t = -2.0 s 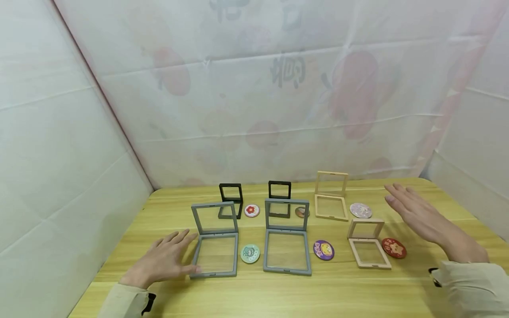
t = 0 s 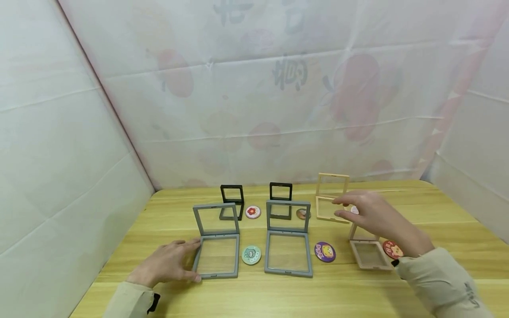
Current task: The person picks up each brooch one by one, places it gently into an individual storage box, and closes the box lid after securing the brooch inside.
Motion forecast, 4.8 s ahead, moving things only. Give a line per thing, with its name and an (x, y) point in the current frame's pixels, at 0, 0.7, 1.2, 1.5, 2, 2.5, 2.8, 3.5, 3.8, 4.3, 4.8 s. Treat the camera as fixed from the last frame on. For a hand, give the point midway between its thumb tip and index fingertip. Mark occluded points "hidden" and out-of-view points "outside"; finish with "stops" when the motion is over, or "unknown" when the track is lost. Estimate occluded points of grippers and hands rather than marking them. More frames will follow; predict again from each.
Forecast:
right hand: (340, 210) (317, 218) (307, 221) (302, 223) (291, 226) (283, 231) (273, 234) (265, 237) (261, 238) (259, 243) (256, 248)

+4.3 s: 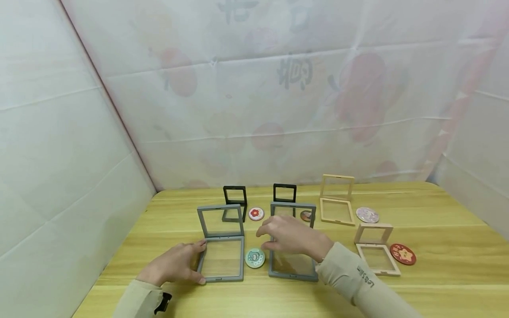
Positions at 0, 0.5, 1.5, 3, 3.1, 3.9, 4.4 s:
right hand: (263, 246) (260, 251) (257, 265) (254, 262) (254, 261) stops

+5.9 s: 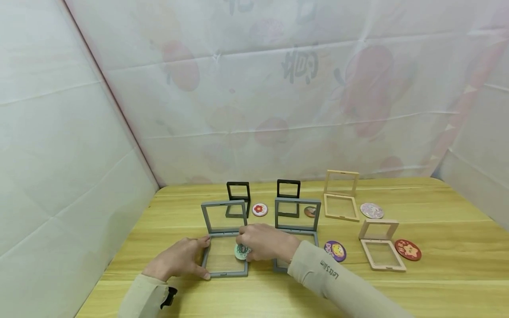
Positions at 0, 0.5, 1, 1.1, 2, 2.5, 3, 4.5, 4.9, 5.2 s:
mint green round brooch: (243, 251) (240, 253) (237, 255) (235, 255) (227, 255) (228, 254) (227, 254) (227, 254) (231, 252) (236, 248)
right hand: (245, 257) (243, 260) (239, 261) (238, 261) (230, 262) (232, 260) (237, 245) (245, 209) (248, 211) (252, 206)

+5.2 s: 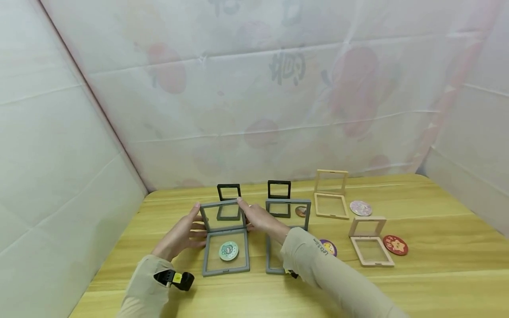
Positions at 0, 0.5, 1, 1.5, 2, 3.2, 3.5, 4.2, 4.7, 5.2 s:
left hand: (204, 213) (209, 208) (210, 209) (211, 212) (212, 215) (209, 224) (210, 228) (212, 237) (212, 245) (214, 252)
right hand: (243, 208) (247, 206) (246, 209) (245, 208) (244, 213) (243, 226) (244, 230) (246, 237) (247, 245) (249, 249)

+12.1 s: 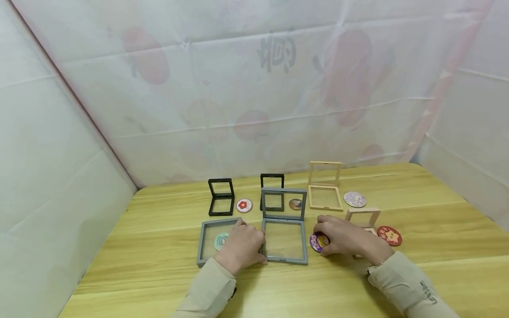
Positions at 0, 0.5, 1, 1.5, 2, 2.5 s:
purple and yellow round brooch: (320, 242) (320, 240) (317, 235) (313, 233) (304, 233) (295, 234)
right hand: (323, 251) (323, 249) (318, 243) (313, 239) (305, 241) (297, 243)

